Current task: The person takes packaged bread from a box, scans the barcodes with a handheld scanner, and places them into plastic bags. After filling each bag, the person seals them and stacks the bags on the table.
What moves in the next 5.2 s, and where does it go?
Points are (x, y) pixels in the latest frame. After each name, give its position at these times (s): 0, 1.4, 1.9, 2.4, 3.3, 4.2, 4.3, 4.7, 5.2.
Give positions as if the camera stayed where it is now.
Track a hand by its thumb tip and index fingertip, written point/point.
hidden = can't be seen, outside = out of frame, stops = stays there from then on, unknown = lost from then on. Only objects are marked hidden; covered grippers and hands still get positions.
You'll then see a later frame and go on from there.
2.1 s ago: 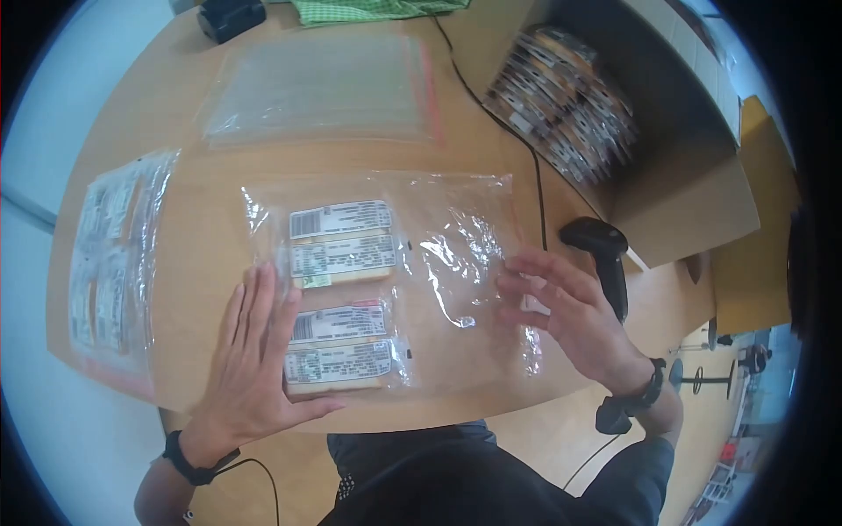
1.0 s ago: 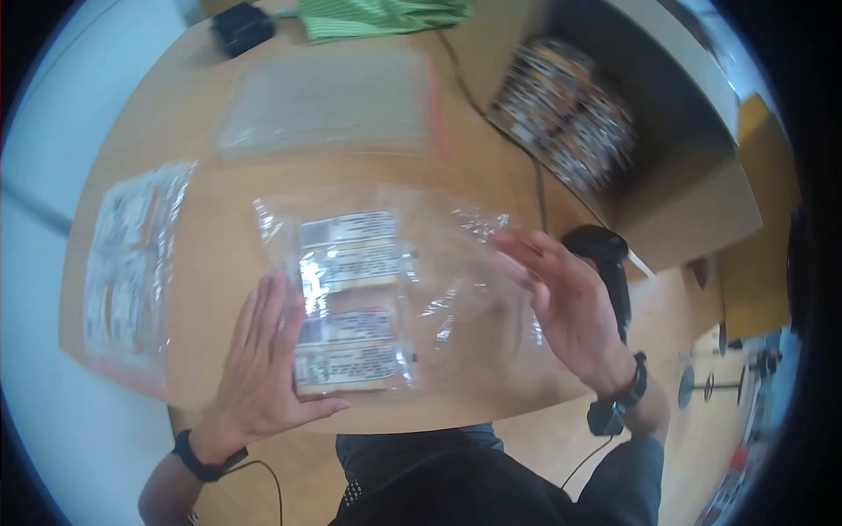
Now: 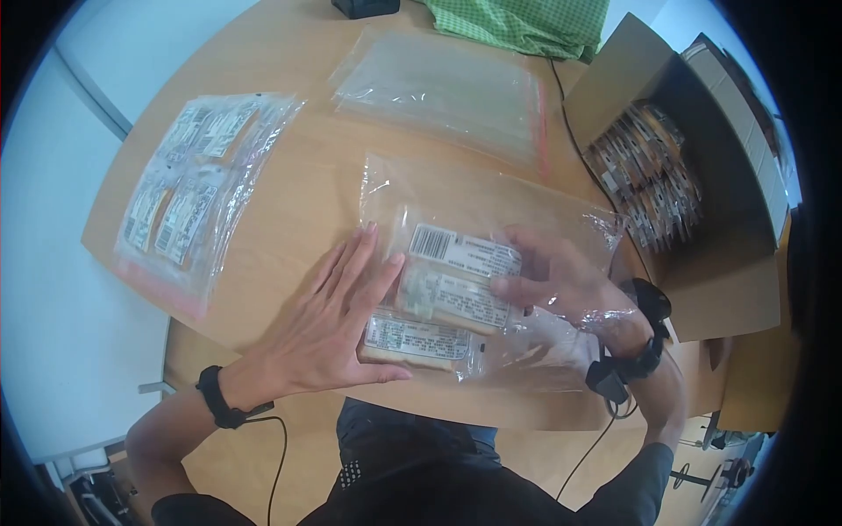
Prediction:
clear plastic bag with red strip: (484, 276) (441, 90) (451, 91) (444, 93) stops
clear plastic bag with red strip: (197, 195) (197, 195) (197, 195) (199, 175) (433, 333) (486, 302) (491, 305) (503, 288) (499, 297)
packaged bread: (458, 276) (710, 200) (684, 255) (684, 255) hidden hidden hidden hidden hidden
packaged bread: (418, 341) (707, 209) (683, 261) (683, 261) hidden hidden hidden hidden hidden
packaged bread: (184, 224) (184, 224) (184, 224) (184, 224) (474, 289) (529, 338) (525, 350) (736, 230) (695, 242)
packaged bread: (145, 214) (145, 214) (145, 214) (145, 214) (428, 379) (531, 363) (527, 375) (732, 242) (689, 251)
packaged bread: (187, 128) (187, 128) (187, 128) (187, 128) (316, 334) (462, 358) stops
left hand: (401, 377)/(398, 252) (372, 26)/(355, 18) (406, 100)/(403, 84) (158, 291)/(144, 272) (453, 235)/(409, 236) (435, 399)/(447, 299) stops
right hand: (490, 280)/(482, 256) (718, 232)/(731, 192) (600, 399)/(610, 377) (542, 411)/(547, 388) (530, 407)/(530, 388) (548, 342)/(537, 299) (555, 364)/(547, 323) (737, 259)/(762, 218) (708, 212)/(718, 207)

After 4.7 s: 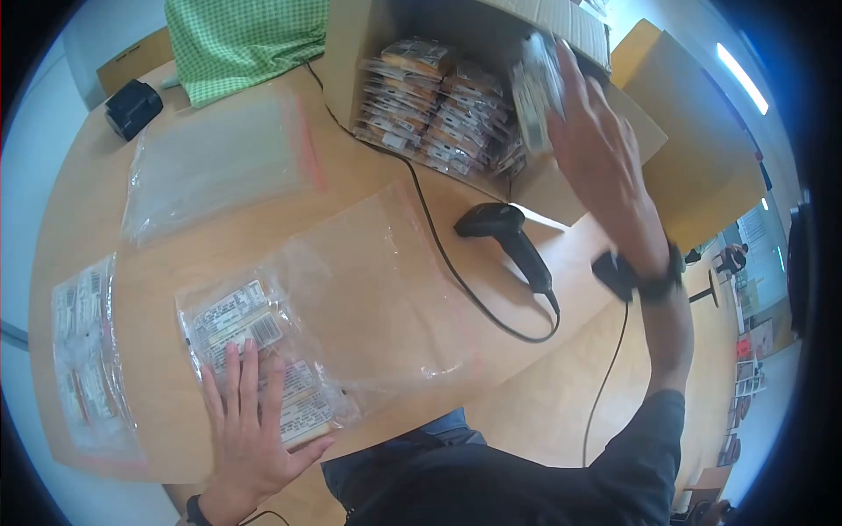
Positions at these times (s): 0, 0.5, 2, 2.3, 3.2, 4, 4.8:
clear plastic bag with red strip: (322, 316) (323, 326) (335, 335) (338, 321) (367, 337) (212, 157) (218, 163)
packaged bread: (537, 89) (521, 130) (519, 115) (519, 115) (519, 115) hidden hidden
packaged bread: (533, 105) (517, 143) (517, 128) (517, 128) (517, 128) hidden hidden
packaged bread: (239, 322) (239, 322) (267, 313) (309, 382) (309, 400) (453, 47) hidden
packaged bread: (296, 401) (296, 401) (296, 401) (296, 401) (323, 419) (453, 61) hidden
left hand: (329, 441)/(275, 362) (330, 440)/(275, 363) (325, 447)/(235, 371) (326, 443)/(234, 372) (320, 460)/(203, 371) (128, 148)/(122, 152) (103, 363)/(75, 363)
right hand: (557, 116)/(558, 53) (514, 94)/(525, 83) (318, 278)/(307, 264) (354, 328)/(334, 305) (345, 405)/(295, 368) (466, 46)/(470, 50) (478, 404)/(461, 410)

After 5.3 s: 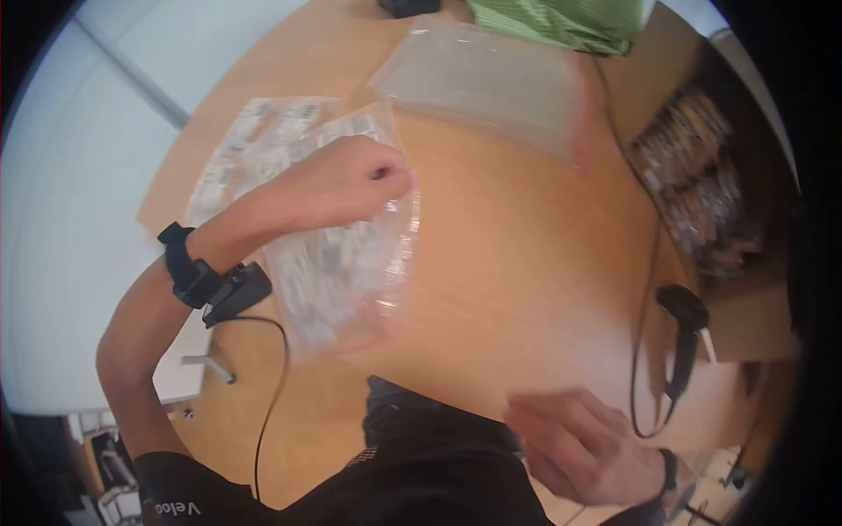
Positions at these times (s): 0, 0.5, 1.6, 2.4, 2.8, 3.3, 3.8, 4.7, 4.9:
clear plastic bag with red strip: (345, 237) (487, 270) (504, 280) (501, 275) (533, 286) (525, 268) (533, 287) (497, 94) (484, 99)
packaged bread: (372, 270) (548, 267) (551, 328) (754, 213) hidden hidden hidden hidden hidden
packaged bread: (313, 300) (537, 343) (542, 368) (748, 219) hidden hidden hidden hidden hidden
packaged bread: (303, 118) (303, 118) (303, 118) (303, 118) (303, 118) (488, 233) (459, 299) hidden hidden
packaged bread: (266, 110) (266, 110) (266, 110) (266, 110) (266, 110) (266, 110) (449, 327) hidden hidden
left hand: (410, 179)/(370, 202) (422, 358)/(465, 270) (446, 360)/(457, 259) (421, 357)/(417, 242) (443, 371)/(447, 246) (443, 358)/(431, 234) (436, 347)/(414, 215) (460, 74)/(458, 30) (438, 165)/(477, 119)
right hand: (537, 432)/(527, 406) (565, 346)/(551, 308) (572, 347)/(576, 320) (661, 317)/(642, 297) (590, 285)/(572, 248) (530, 221)/(519, 216) (504, 330)/(504, 300) (741, 220)/(721, 196) (617, 397)/(619, 367)

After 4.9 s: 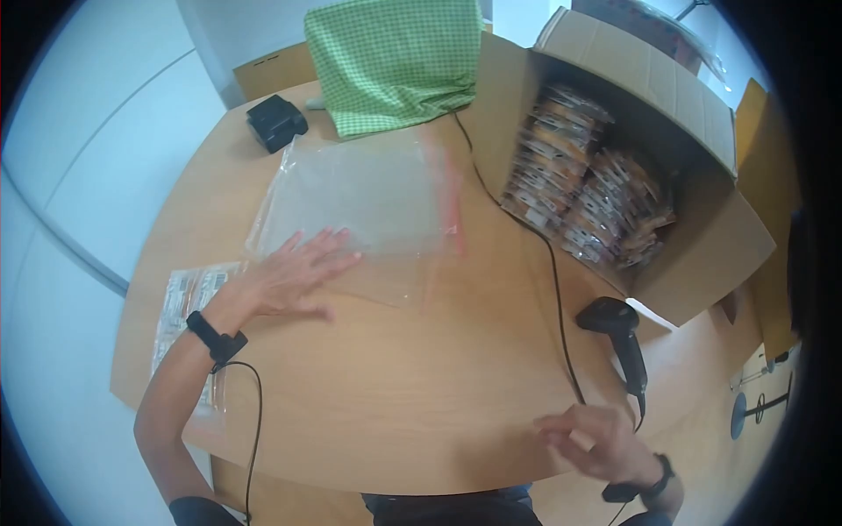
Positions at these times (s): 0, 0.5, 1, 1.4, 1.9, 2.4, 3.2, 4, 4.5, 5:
clear plastic bag with red strip: (358, 217) (360, 194) stops
clear plastic bag with red strip: (191, 329) (191, 329) (197, 347) (216, 375) (389, 393) (400, 398) (418, 379) (443, 389) (433, 380) (449, 393)
packaged bread: (202, 376) (202, 376) (202, 376) (241, 416) (441, 353) (442, 362) (645, 155) (623, 160) stops
packaged bread: (169, 371) (169, 371) (169, 371) (199, 434) (420, 436) (420, 436) (644, 169) (618, 171) stops
packaged bread: (210, 287) (210, 287) (210, 287) (222, 314) (342, 345) (342, 345) (342, 345) (342, 345) (401, 349) (396, 421)
packaged bread: (176, 292) (176, 292) (176, 292) (178, 338) (317, 433) (317, 433) (317, 433) (317, 433) (317, 433) (409, 452)
left hand: (330, 303)/(349, 249) (346, 227)/(349, 198) (222, 352)/(196, 334) (249, 379)/(234, 388) (381, 469)/(397, 390) (411, 479)/(393, 403) (410, 482)/(405, 415) (402, 480)/(393, 394) (396, 468)/(357, 384) (395, 479)/(354, 395)
right hand: (550, 440)/(541, 417) (524, 440)/(517, 428) (528, 438)/(514, 429) (518, 444)/(506, 435) (476, 380)/(465, 346) (465, 379)/(453, 348) (666, 191)/(654, 189) (476, 387)/(470, 377) (436, 369)/(427, 338) (424, 443)/(406, 403)

